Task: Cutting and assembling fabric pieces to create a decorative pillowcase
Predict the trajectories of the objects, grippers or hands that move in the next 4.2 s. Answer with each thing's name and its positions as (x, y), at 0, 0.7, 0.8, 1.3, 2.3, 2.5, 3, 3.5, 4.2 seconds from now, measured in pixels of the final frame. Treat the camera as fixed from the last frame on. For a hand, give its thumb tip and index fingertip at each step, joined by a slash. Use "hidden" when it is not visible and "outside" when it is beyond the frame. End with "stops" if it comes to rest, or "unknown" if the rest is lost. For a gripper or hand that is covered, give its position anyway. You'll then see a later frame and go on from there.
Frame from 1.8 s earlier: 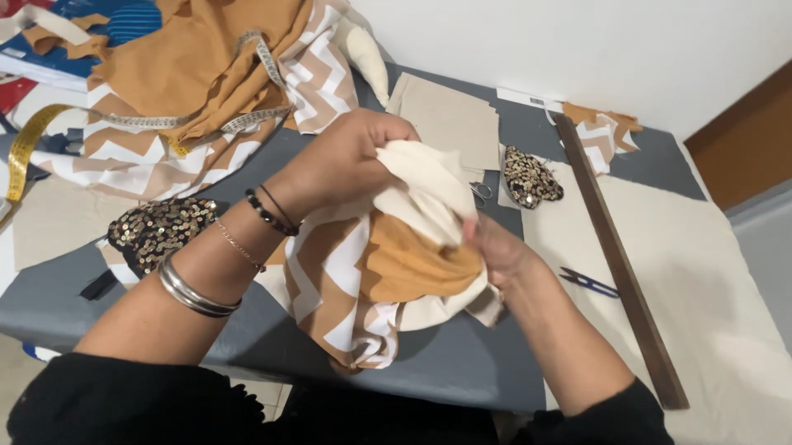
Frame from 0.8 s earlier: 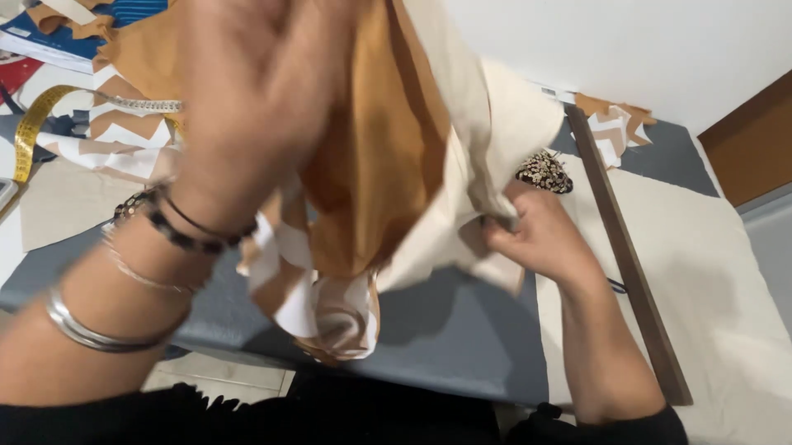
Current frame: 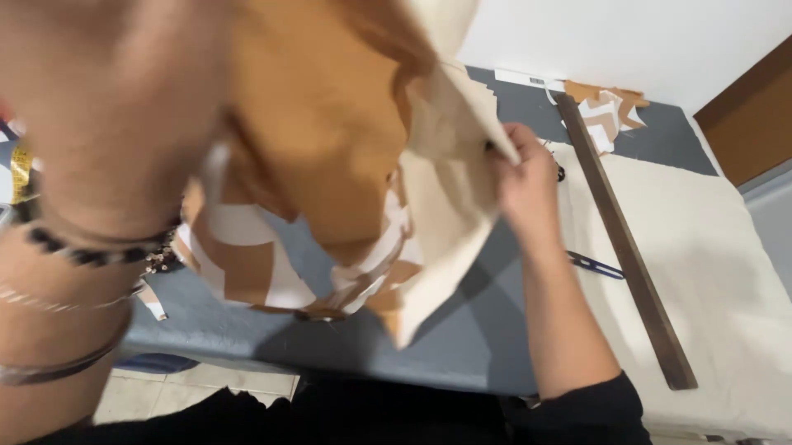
orange and cream pillowcase with chevron band: (359, 173) (387, 252) (380, 241) (362, 256) (356, 271) (357, 275) stops
right hand: (489, 157)/(485, 138) (440, 223)/(425, 172) (449, 200)/(444, 163) (423, 235)/(419, 193) (422, 208)/(423, 184) (417, 217)/(416, 190) (410, 224)/(405, 196) (419, 212)/(419, 188) (402, 231)/(403, 210)

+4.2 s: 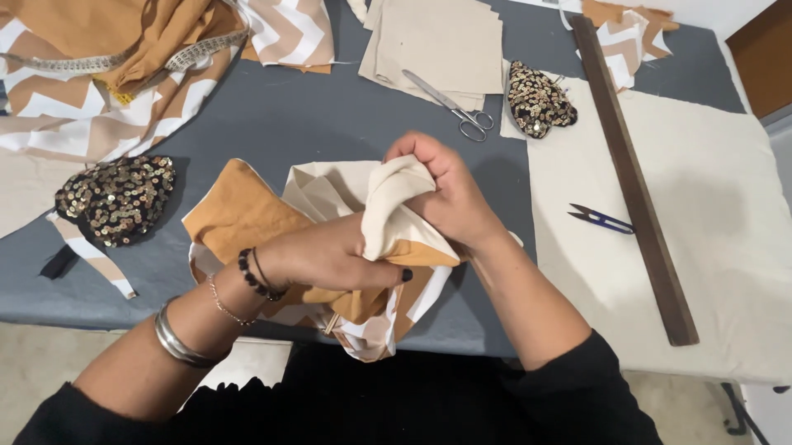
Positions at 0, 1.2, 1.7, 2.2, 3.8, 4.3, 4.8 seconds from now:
orange and cream pillowcase with chevron band: (334, 247) (339, 174) (397, 118) (451, 67) hidden hidden (362, 194)
left hand: (403, 270)/(406, 265) (353, 97)/(337, 107) outside (231, 167)/(201, 88) unknown
right hand: (390, 192)/(390, 166) outside unknown

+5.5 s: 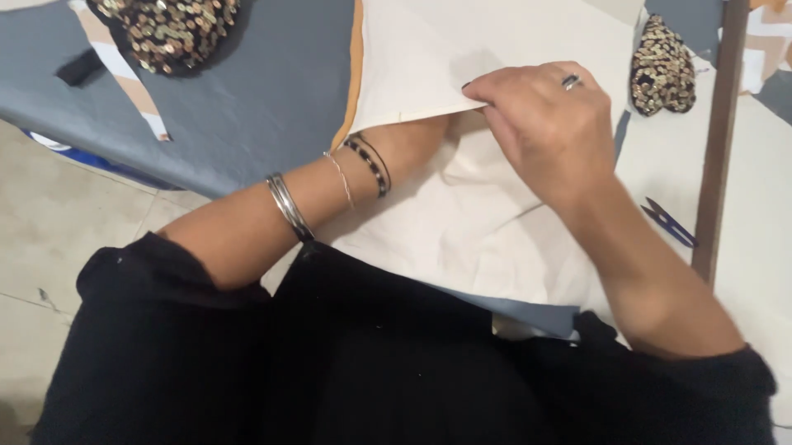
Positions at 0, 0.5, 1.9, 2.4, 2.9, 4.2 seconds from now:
orange and cream pillowcase with chevron band: (476, 136) (466, 127) (452, 172) (452, 186) (408, 176) (419, 130)
left hand: (444, 139)/(445, 123) (453, 140)/(451, 132) (415, 230)/(403, 157) (313, 239)/(348, 234) (245, 192)/(272, 176) (535, 237)/(542, 220)
right hand: (486, 87)/(473, 91) (474, 188)/(468, 155) (493, 241)/(504, 189) (570, 296)/(560, 291) (528, 331)/(527, 331) (580, 227)/(582, 224)

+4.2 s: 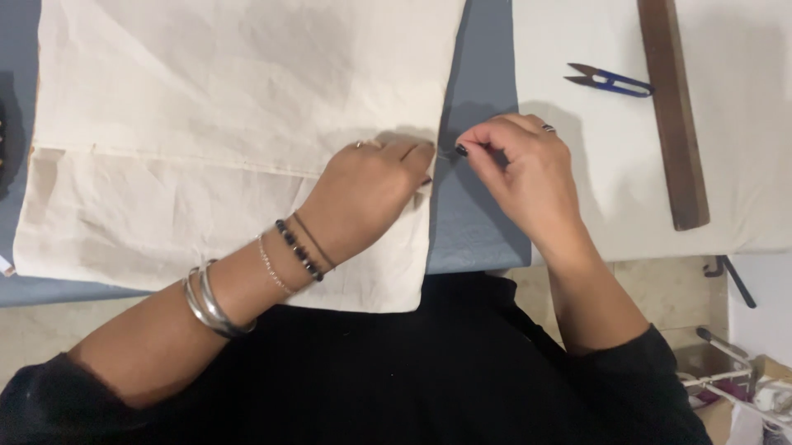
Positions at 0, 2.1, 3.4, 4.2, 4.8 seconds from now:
orange and cream pillowcase with chevron band: (241, 130) (192, 184) (196, 203) (206, 208) (204, 212)
large silver scissors: hidden hidden (527, 95) (477, 226) (453, 212)
left hand: (426, 181)/(427, 159) (303, 255)/(295, 261) (304, 222)/(315, 223) (309, 223)/(303, 244) (313, 223)/(307, 240)
right hand: (469, 147)/(468, 144) outside (562, 139)/(557, 110) (512, 269)/(500, 218) (477, 239)/(494, 204)

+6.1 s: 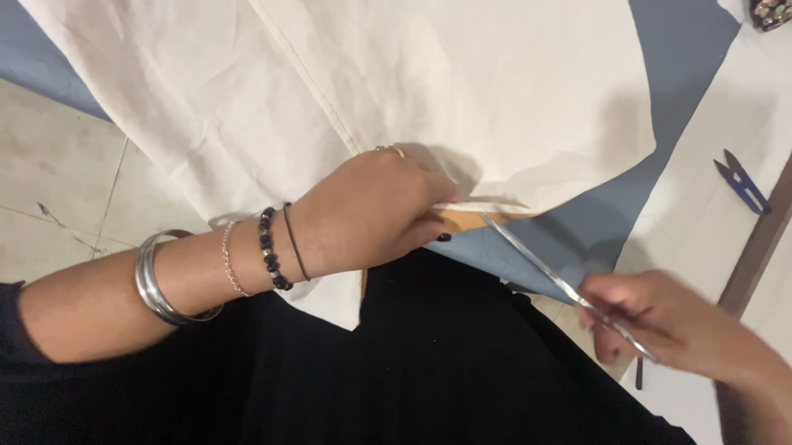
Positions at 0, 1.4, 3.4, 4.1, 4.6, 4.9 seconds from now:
orange and cream pillowcase with chevron band: (365, 111) (369, 116) (400, 103) (392, 60) stops
large silver scissors: (569, 290) (549, 295) (631, 249) (625, 274) (640, 258) (633, 254)
left hand: (448, 233)/(428, 223) (452, 228)/(437, 223) (417, 34)/outside (493, 183)/(500, 197) (504, 197)/(505, 208) (498, 187)/(520, 196)
right hand: (592, 327)/(590, 336) (625, 325)/(580, 346) (596, 312)/(623, 290) (585, 320)/(638, 293) (608, 282)/(655, 282) (608, 282)/(654, 282)

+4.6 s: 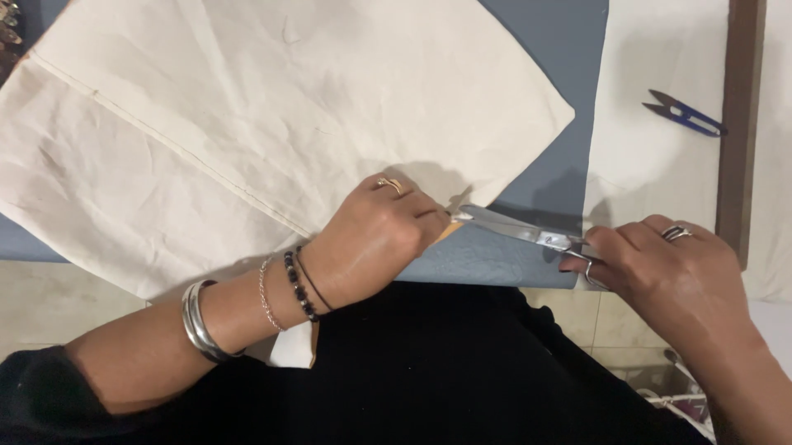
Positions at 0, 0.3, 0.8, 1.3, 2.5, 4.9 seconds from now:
orange and cream pillowcase with chevron band: (278, 136) (280, 136) (281, 126) (283, 125) (275, 152) (402, 100)
large silver scissors: (553, 241) (551, 237) (551, 248) (548, 241) (653, 48) hidden
left hand: (426, 218)/(429, 229) (421, 210)/(443, 211) (429, 206)/(444, 203) (426, 199)/(445, 204) (329, 358)/(315, 301) outside
right hand: (565, 261)/(606, 249) (568, 261)/(607, 248) (574, 270)/(616, 267) (562, 271)/(612, 258) (522, 223)/(514, 187) outside

